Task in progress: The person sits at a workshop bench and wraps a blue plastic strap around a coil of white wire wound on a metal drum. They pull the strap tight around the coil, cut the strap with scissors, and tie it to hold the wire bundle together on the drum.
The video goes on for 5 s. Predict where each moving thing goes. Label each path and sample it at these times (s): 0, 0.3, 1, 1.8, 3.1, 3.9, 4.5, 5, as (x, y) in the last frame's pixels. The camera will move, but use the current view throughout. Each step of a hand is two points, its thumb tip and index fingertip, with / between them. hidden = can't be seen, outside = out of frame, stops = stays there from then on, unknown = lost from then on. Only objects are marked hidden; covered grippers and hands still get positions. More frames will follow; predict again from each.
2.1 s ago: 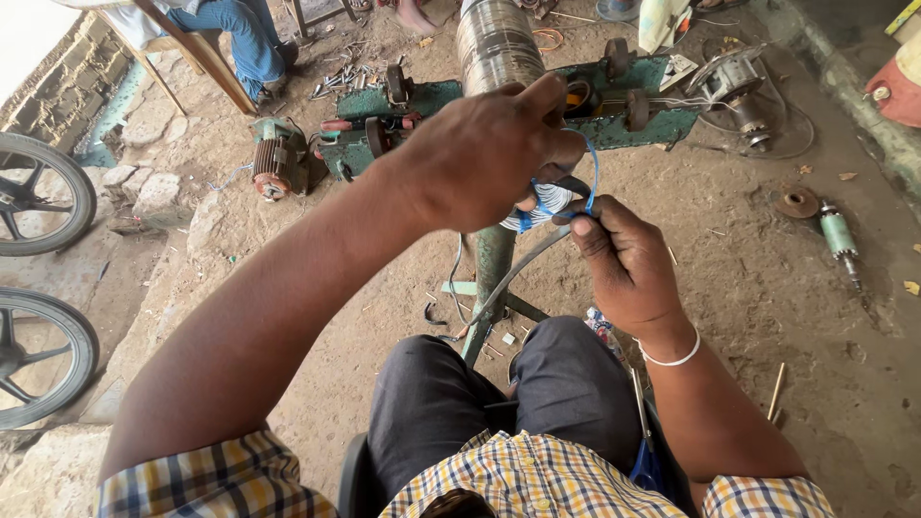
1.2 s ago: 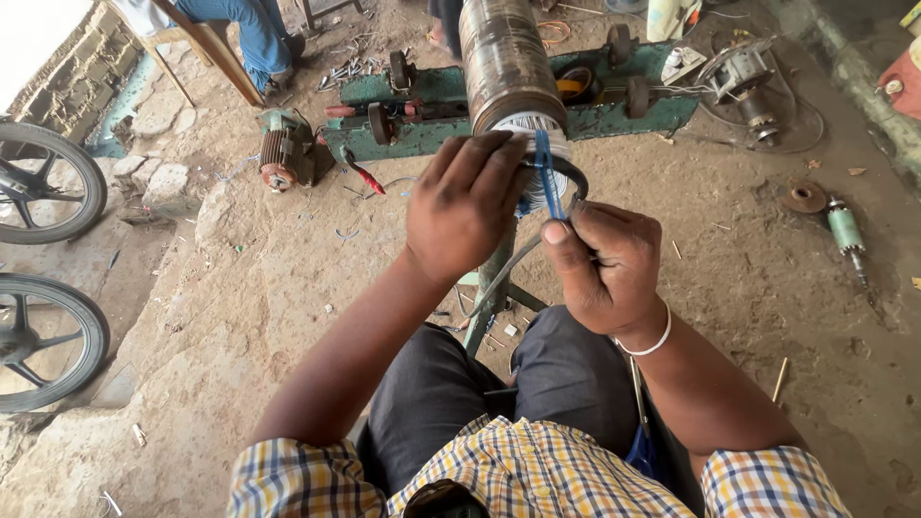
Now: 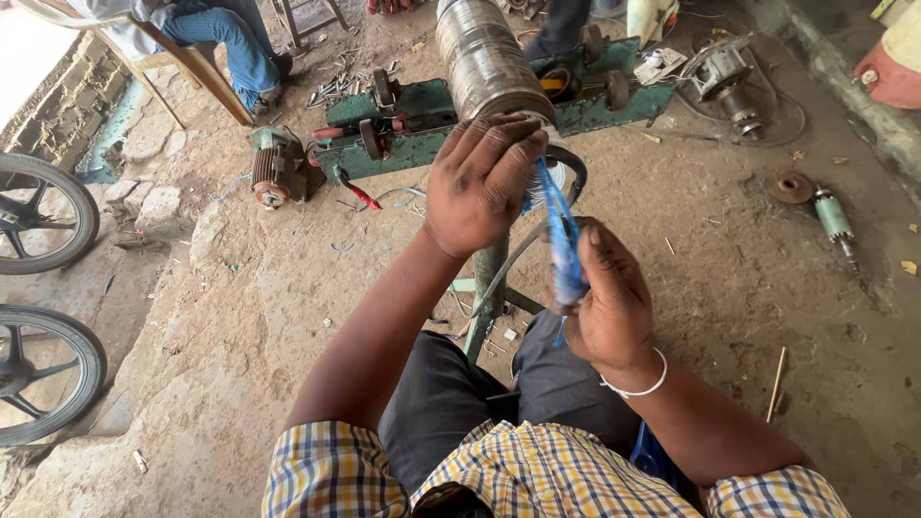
blue plastic strap: (561, 237) (568, 187) (575, 171) (548, 210) (534, 175) (502, 188) (533, 183) (570, 168)
black and grey cable: (578, 180) (578, 180) (578, 180) (560, 169) (552, 164) (550, 185) (557, 186) (580, 168)
left hand: (528, 161)/(539, 131) (539, 159)/(554, 127) (532, 176)/(554, 136) (542, 222)/(564, 190) (513, 237)/(524, 221) (493, 161)/(506, 165) (516, 240)/(526, 208) (541, 216)/(560, 179)
right hand: (598, 231)/(551, 243) (602, 240)/(575, 266) (555, 198)/(547, 196) (544, 200)/(536, 198) (545, 193)/(549, 198) (509, 214)/(508, 210) (543, 226)/(549, 228) (577, 206)/(591, 206)

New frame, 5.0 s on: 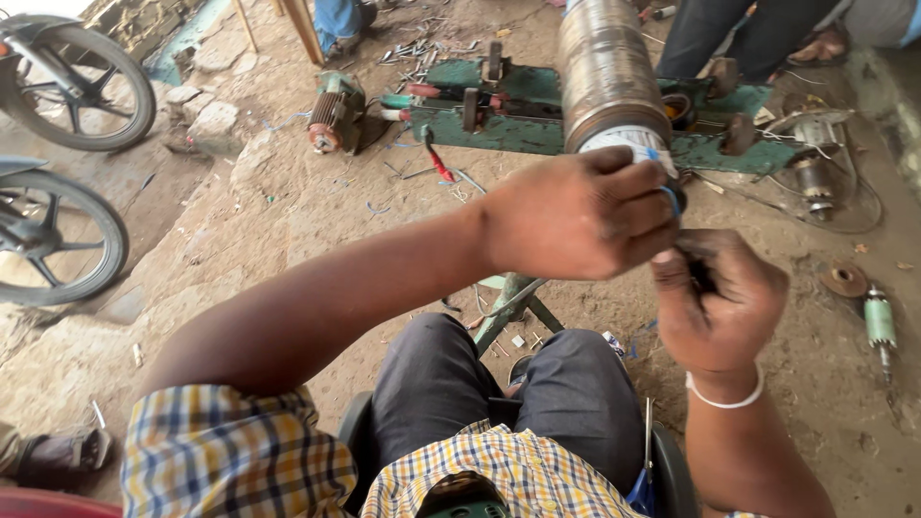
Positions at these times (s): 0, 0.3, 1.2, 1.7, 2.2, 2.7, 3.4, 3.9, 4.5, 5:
blue plastic strap: (671, 201) (703, 209) (700, 241) (638, 194) (623, 303) (578, 273) (559, 272) (537, 260) (512, 242) (515, 258)
blue-handled scissors: (645, 472) (645, 472) (645, 472) (645, 472) (645, 472) (645, 472) (639, 473) (645, 391) (553, 245) (554, 279)
black and grey cable: (679, 204) (664, 201) (616, 193) (606, 178) (617, 214) stops
left hand: (625, 242)/(660, 211) (641, 225)/(652, 194) (599, 242)/(602, 246) (560, 234)/(551, 246) (616, 227)/(628, 181) (594, 213)/(634, 169) (548, 181)/(546, 169) (549, 183)/(545, 185) (538, 175)/(529, 180) (515, 190)/(511, 195)
right hand: (663, 242)/(676, 246) (677, 223)/(694, 229) (714, 258)/(708, 270) (663, 206)/(657, 183) (609, 377)/(648, 331) (625, 516)/(647, 477) (618, 505)/(644, 486) (645, 455)/(610, 398) (552, 290)/(501, 269) (532, 332)/(517, 311)

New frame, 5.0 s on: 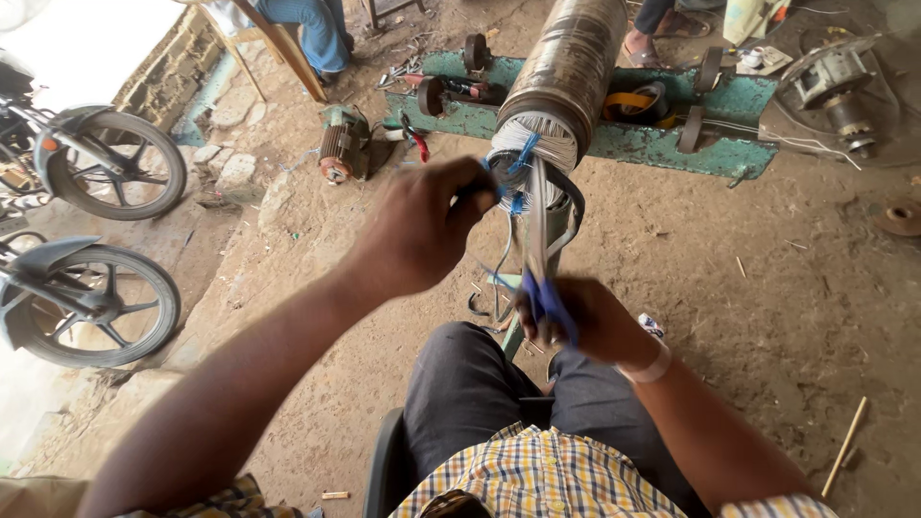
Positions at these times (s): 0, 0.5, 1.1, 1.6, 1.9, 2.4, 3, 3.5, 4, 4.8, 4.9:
blue plastic strap: (501, 259) (560, 315) (573, 344) (687, 316) (592, 251) (618, 259) (654, 246) (660, 130) (682, 189) (712, 198) (687, 195)
blue-handled scissors: (540, 273) (683, 479) (677, 483) stops
metal drum with white wire coil: (564, 69) (564, 69) (564, 69) (564, 69) (564, 69) (565, 63) (570, 51) (564, 52) (567, 66) stops
black and grey cable: (577, 209) (577, 209) (577, 209) (577, 209) (568, 195) (590, 193) (627, 200) (615, 172) (637, 193) stops
left hand: (487, 193)/(487, 198) (553, 320)/(556, 321) (566, 355)/(570, 352) (498, 265)/(496, 243) (518, 181)/(495, 142) (537, 203)/(509, 149) (608, 193)/(643, 157) (583, 162)/(595, 116) (596, 182)/(634, 147) (541, 210)/(488, 160) (550, 211)/(502, 153)
right hand: (538, 328)/(523, 309) (690, 506)/(712, 476) (673, 477)/(685, 427) (650, 295)/(646, 290) (570, 198)/(582, 150) (595, 207)/(624, 140) (597, 193)/(611, 186) (610, 180)/(620, 80) (614, 197)/(632, 165) (640, 196)/(683, 164) (615, 210)/(656, 160)

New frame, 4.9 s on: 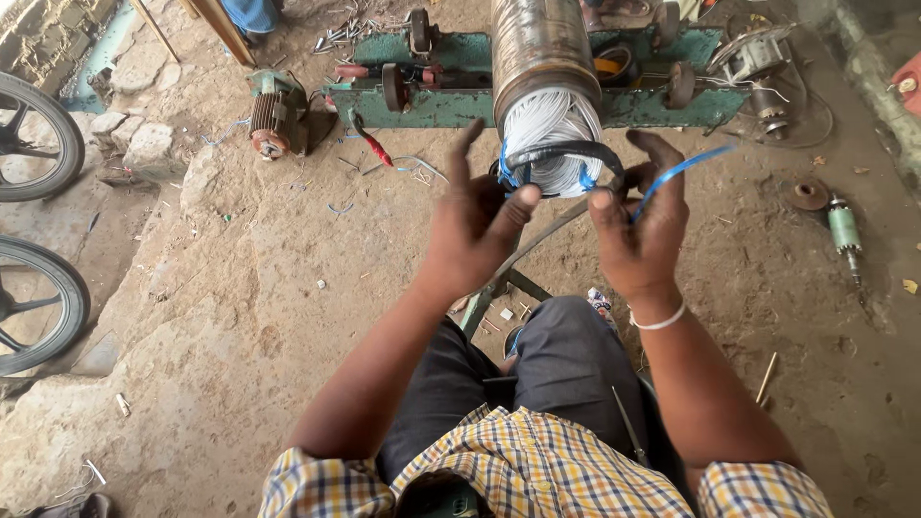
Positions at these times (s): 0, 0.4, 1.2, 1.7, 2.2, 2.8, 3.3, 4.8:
blue plastic strap: (662, 178) (697, 169) (559, 95) (568, 89) (718, 203) (573, 233) (548, 228) (674, 109)
black and grey cable: (616, 170) (612, 163) (533, 144) (559, 145) (613, 150) (638, 154) (626, 145) (632, 137)
left hand: (525, 194)/(473, 130) (529, 194)/(480, 128) (507, 170)/(489, 152) (507, 187)/(476, 161) (487, 211)/(483, 197) (520, 194)/(536, 189) (508, 199)/(540, 189) (534, 197)/(504, 199)
right hand: (593, 193)/(629, 141) (583, 175)/(621, 114) (549, 158)/(514, 141) (537, 170)/(511, 136) (585, 202)/(603, 186) (563, 200)/(573, 190) (574, 205)/(566, 188) (627, 153)/(619, 106)

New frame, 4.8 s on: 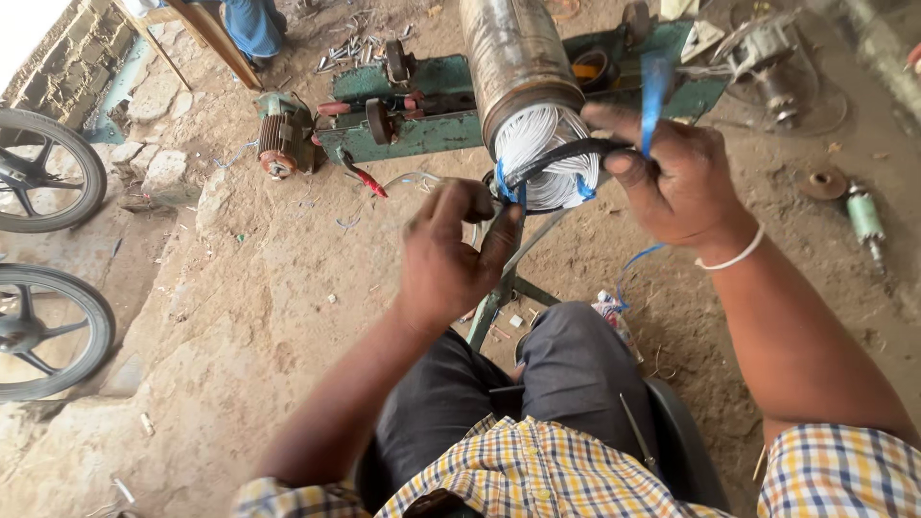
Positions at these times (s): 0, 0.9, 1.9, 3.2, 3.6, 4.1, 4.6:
blue plastic strap: (652, 115) (639, 162) (586, 112) (572, 288) (541, 246) (556, 256) (564, 267)
black and grey cable: (612, 145) (573, 176) (525, 153) (601, 152) (612, 143) (610, 132) (610, 132)
left hand: (517, 211)/(489, 214) (508, 187)/(481, 134) (485, 180)/(466, 167) (480, 228)/(506, 213) (497, 212)/(492, 182) (516, 217)/(535, 210) (512, 228)/(514, 223)
right hand: (607, 162)/(598, 115) (549, 193)/(537, 140) (528, 169)/(496, 143) (543, 249)/(542, 227) (541, 216)/(549, 200) (563, 213)/(560, 200) (574, 212)/(563, 203)

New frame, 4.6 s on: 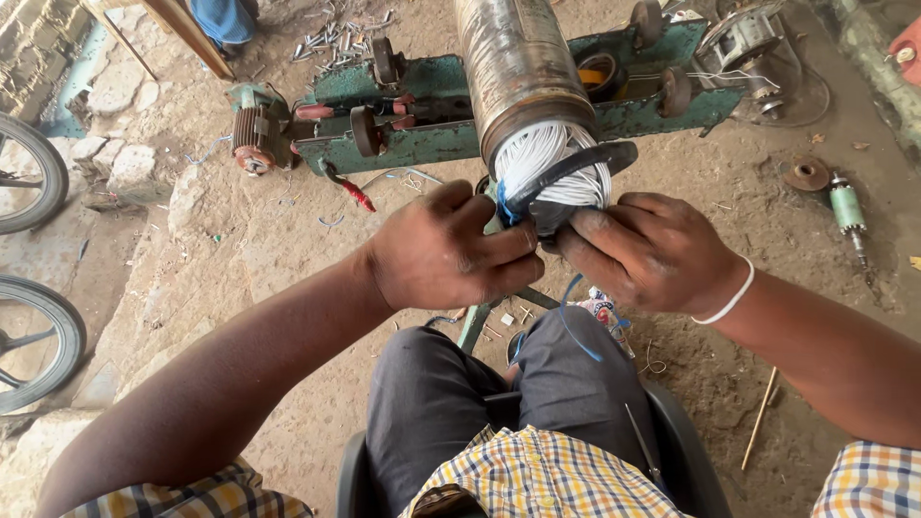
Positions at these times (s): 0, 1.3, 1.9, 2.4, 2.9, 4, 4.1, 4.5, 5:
blue plastic strap: (570, 295) (657, 244) (720, 147) (640, 256) (620, 167) (666, 193) (655, 171) (637, 167) (668, 294)
black and grey cable: (623, 152) (610, 141) (632, 170) (579, 242) (534, 248) (603, 193) (601, 190) (584, 185) (610, 219)
left hand: (513, 253)/(516, 248) (560, 223)/(496, 147) (557, 204)/(579, 143) (569, 193)/(603, 136) (534, 154)/(564, 81) (499, 265)/(523, 177) (511, 277)/(556, 172) (559, 244)/(582, 119) (539, 216)/(550, 150)
right hand: (580, 235)/(569, 226) (577, 214)/(634, 139) (633, 191)/(653, 173) (600, 233)/(601, 214) (534, 200)/(590, 120) (543, 203)/(611, 110) (548, 205)/(600, 105) (544, 218)/(563, 158) (581, 223)/(603, 158)

